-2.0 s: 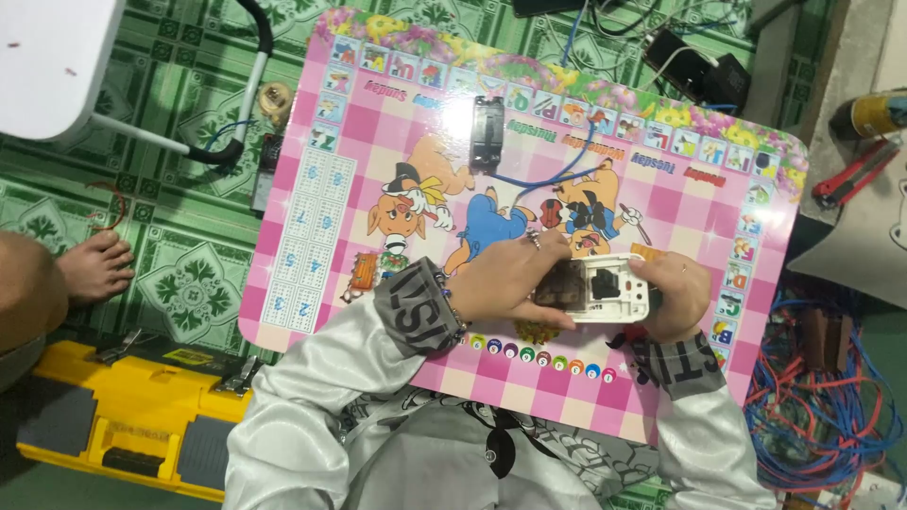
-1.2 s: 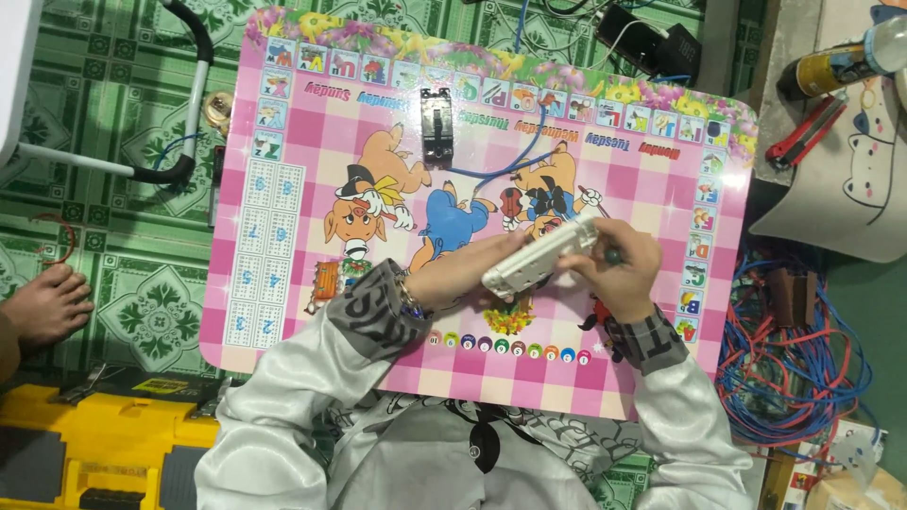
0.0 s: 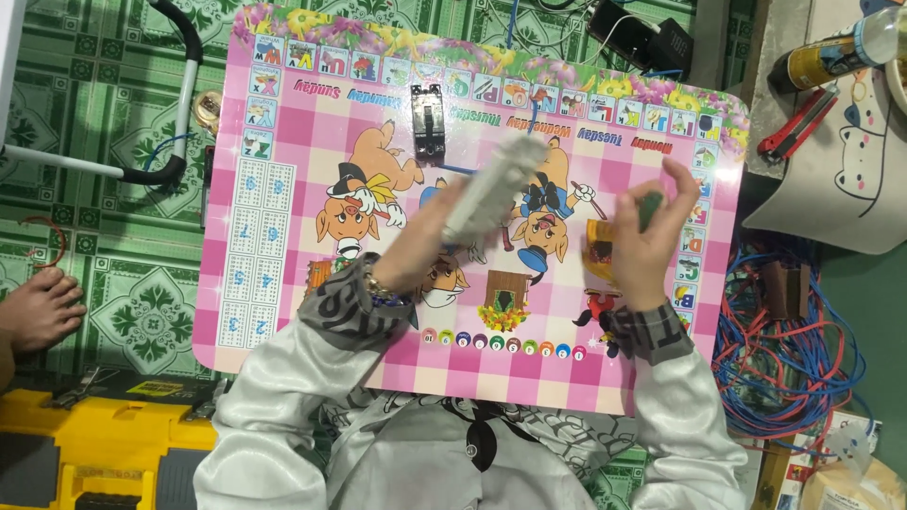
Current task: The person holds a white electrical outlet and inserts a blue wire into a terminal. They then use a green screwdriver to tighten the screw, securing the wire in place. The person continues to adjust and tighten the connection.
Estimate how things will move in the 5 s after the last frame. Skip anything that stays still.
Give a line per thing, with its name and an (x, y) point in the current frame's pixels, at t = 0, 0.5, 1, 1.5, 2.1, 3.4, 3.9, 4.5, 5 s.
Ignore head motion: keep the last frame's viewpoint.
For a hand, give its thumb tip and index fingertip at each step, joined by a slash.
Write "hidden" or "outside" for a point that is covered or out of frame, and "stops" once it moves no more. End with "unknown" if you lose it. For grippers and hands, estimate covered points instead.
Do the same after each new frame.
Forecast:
white electrical outlet: (495, 190) (435, 140) (422, 133) (520, 263) (521, 257) (525, 256) (521, 254) (521, 254) (514, 260)
green screwdriver: (648, 213) (623, 204) (602, 197) (582, 190) stops
short blue wire: (462, 171) (462, 171) (493, 162) (659, 184) (650, 195) (648, 247) (648, 268) (641, 265) (646, 230)
left hand: (466, 179)/(501, 188) (391, 149)/(447, 128) (379, 150)/(431, 120) (531, 280)/(518, 235) (543, 294)/(538, 266) (536, 279)/(530, 278) (538, 283)/(526, 277) (547, 290)/(529, 277) (509, 297)/(516, 229)
right hand: (618, 199)/(652, 163) (546, 167)/(536, 161) (542, 151)/(548, 158) (646, 200)/(643, 184) (580, 261)/(580, 257) (559, 272)/(566, 269) (555, 273)/(565, 274) (555, 266)/(566, 269) (552, 252)/(561, 250)

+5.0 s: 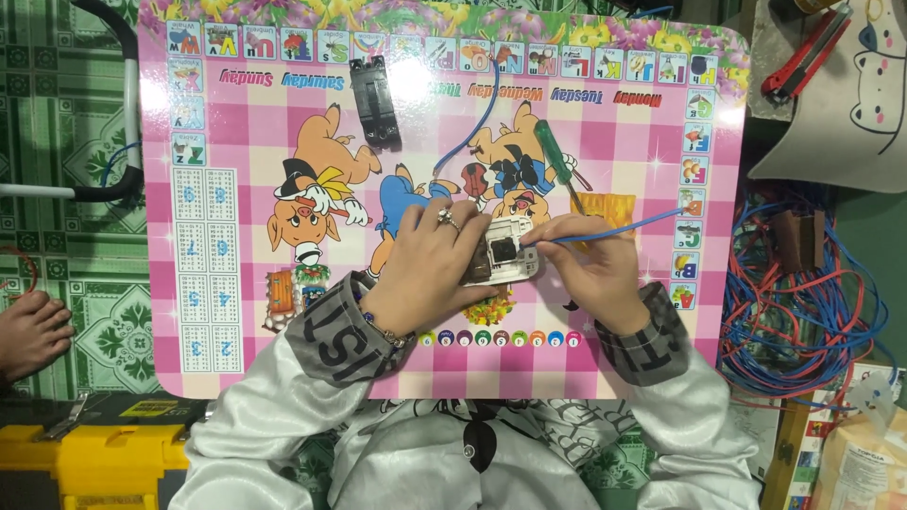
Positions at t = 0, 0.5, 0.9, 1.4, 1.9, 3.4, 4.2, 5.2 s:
white electrical outlet: (490, 251) (500, 255) (510, 256) (509, 265) (511, 268) (491, 250) (487, 239) (486, 220)
short blue wire: (612, 232) (632, 235) (662, 258) (677, 305) (645, 249) (543, 302) (554, 258) (519, 282)
left hand: (490, 291)/(488, 217) (485, 277)/(508, 223) (504, 257)/(520, 243) (516, 284)/(521, 267) (514, 296)/(519, 231) (497, 285)/(507, 224) (508, 268)/(515, 217) (504, 245)/(507, 239)
right hand: (529, 240)/(539, 238) (558, 244)/(567, 243) (586, 273)/(593, 266) (590, 312)/(595, 302) (566, 257)/(576, 252) (518, 250)/(511, 254) (513, 228)/(518, 232) (495, 274)/(512, 192)

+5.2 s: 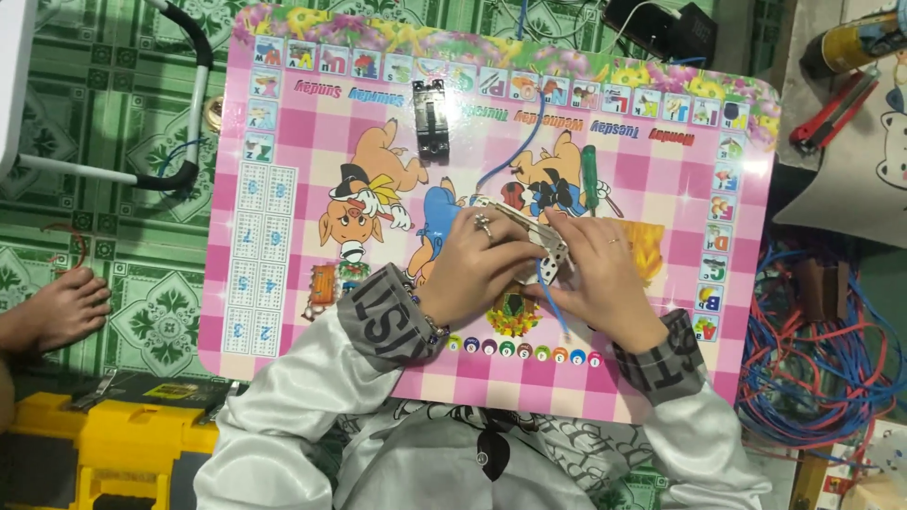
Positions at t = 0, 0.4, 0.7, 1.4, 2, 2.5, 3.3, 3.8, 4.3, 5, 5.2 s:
white electrical outlet: (522, 235) (512, 249) (496, 252) (453, 237) stops
short blue wire: (550, 295) (521, 267) (471, 250) (428, 268) (420, 269) (433, 290) (419, 281) (425, 287) (438, 287) stops
left hand: (538, 259)/(541, 253) (524, 253)/(531, 251) (509, 256)/(512, 258) (456, 257)/(464, 261) (455, 258)/(459, 260) (452, 263)/(460, 261) stops
right hand: (524, 288)/(548, 211) (497, 304)/(537, 226) (500, 300)/(523, 237) (452, 302)/(474, 256) (526, 174)/(521, 172) (520, 184)/(525, 186) (463, 256)/(469, 255) (464, 260)/(466, 258) stops

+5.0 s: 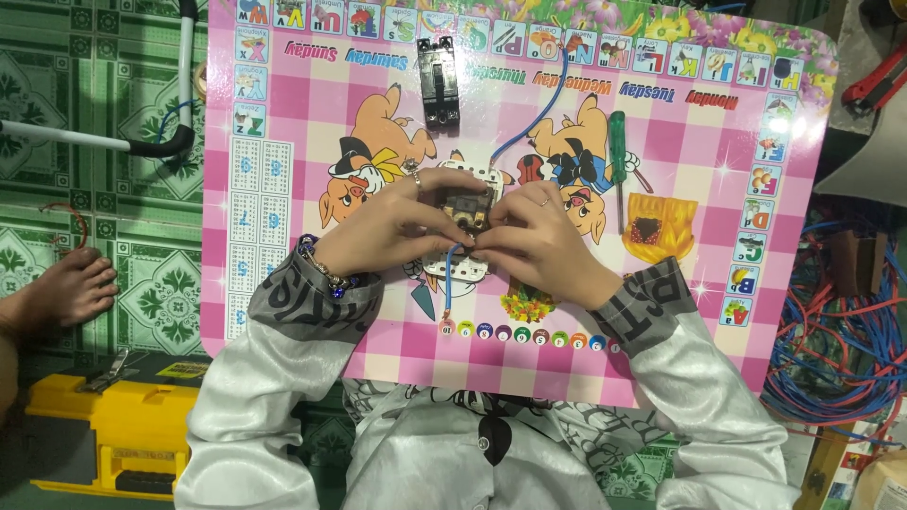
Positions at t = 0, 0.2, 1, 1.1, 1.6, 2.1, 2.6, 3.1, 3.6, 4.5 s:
white electrical outlet: (465, 221) (465, 222) (465, 224) (465, 221) (464, 223) (465, 224) (465, 229) (465, 227) (474, 233) (539, 241)
short blue wire: (449, 273) (450, 274) (455, 271) (453, 269) (454, 275) (459, 271) (412, 264) (447, 258) (528, 261) (510, 147)
left hand: (458, 247)/(469, 244) (459, 248)/(470, 245) (463, 245)/(474, 244) (460, 246)/(471, 245) (459, 248)/(470, 247) (458, 246)/(469, 246) (459, 253)/(466, 235) (467, 282)/(458, 250) (467, 293)/(478, 245) (512, 276)/(528, 213)
right hand: (475, 247)/(478, 242) (476, 245)/(481, 241) (473, 247)/(473, 237) (473, 244)/(475, 238) (473, 242)/(480, 240) (470, 245)/(477, 242) (470, 252)/(475, 242) (465, 252)/(458, 229) (474, 246)/(481, 219) (535, 233)/(541, 210)

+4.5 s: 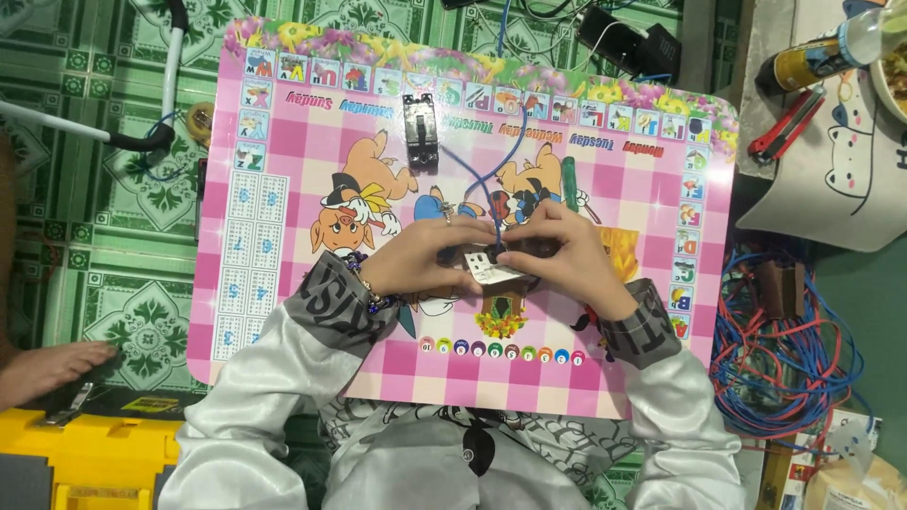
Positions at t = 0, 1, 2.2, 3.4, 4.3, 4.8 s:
white electrical outlet: (507, 264) (504, 265) (498, 270) stops
right hand: (504, 257)/(508, 238) (499, 261)/(509, 242) (498, 272)/(502, 269) (491, 270)/(493, 273) (497, 264)/(503, 259) (496, 268)/(502, 256)

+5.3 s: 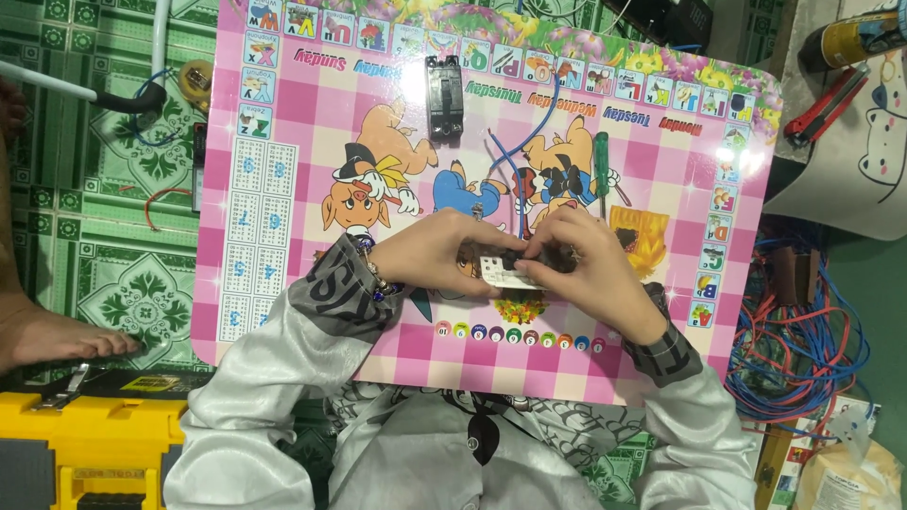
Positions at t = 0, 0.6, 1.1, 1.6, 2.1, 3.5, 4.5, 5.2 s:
green screwdriver: (601, 173) (601, 173) (601, 173) (604, 168) (593, 273) (579, 287) (580, 304) (590, 302)
right hand: (524, 268)/(529, 257) (519, 276)/(523, 265) (611, 175)/(606, 182) (596, 183)/(620, 148) (571, 279)/(613, 255) (554, 281)/(605, 279) (554, 287)/(572, 291) (565, 286)/(595, 310)

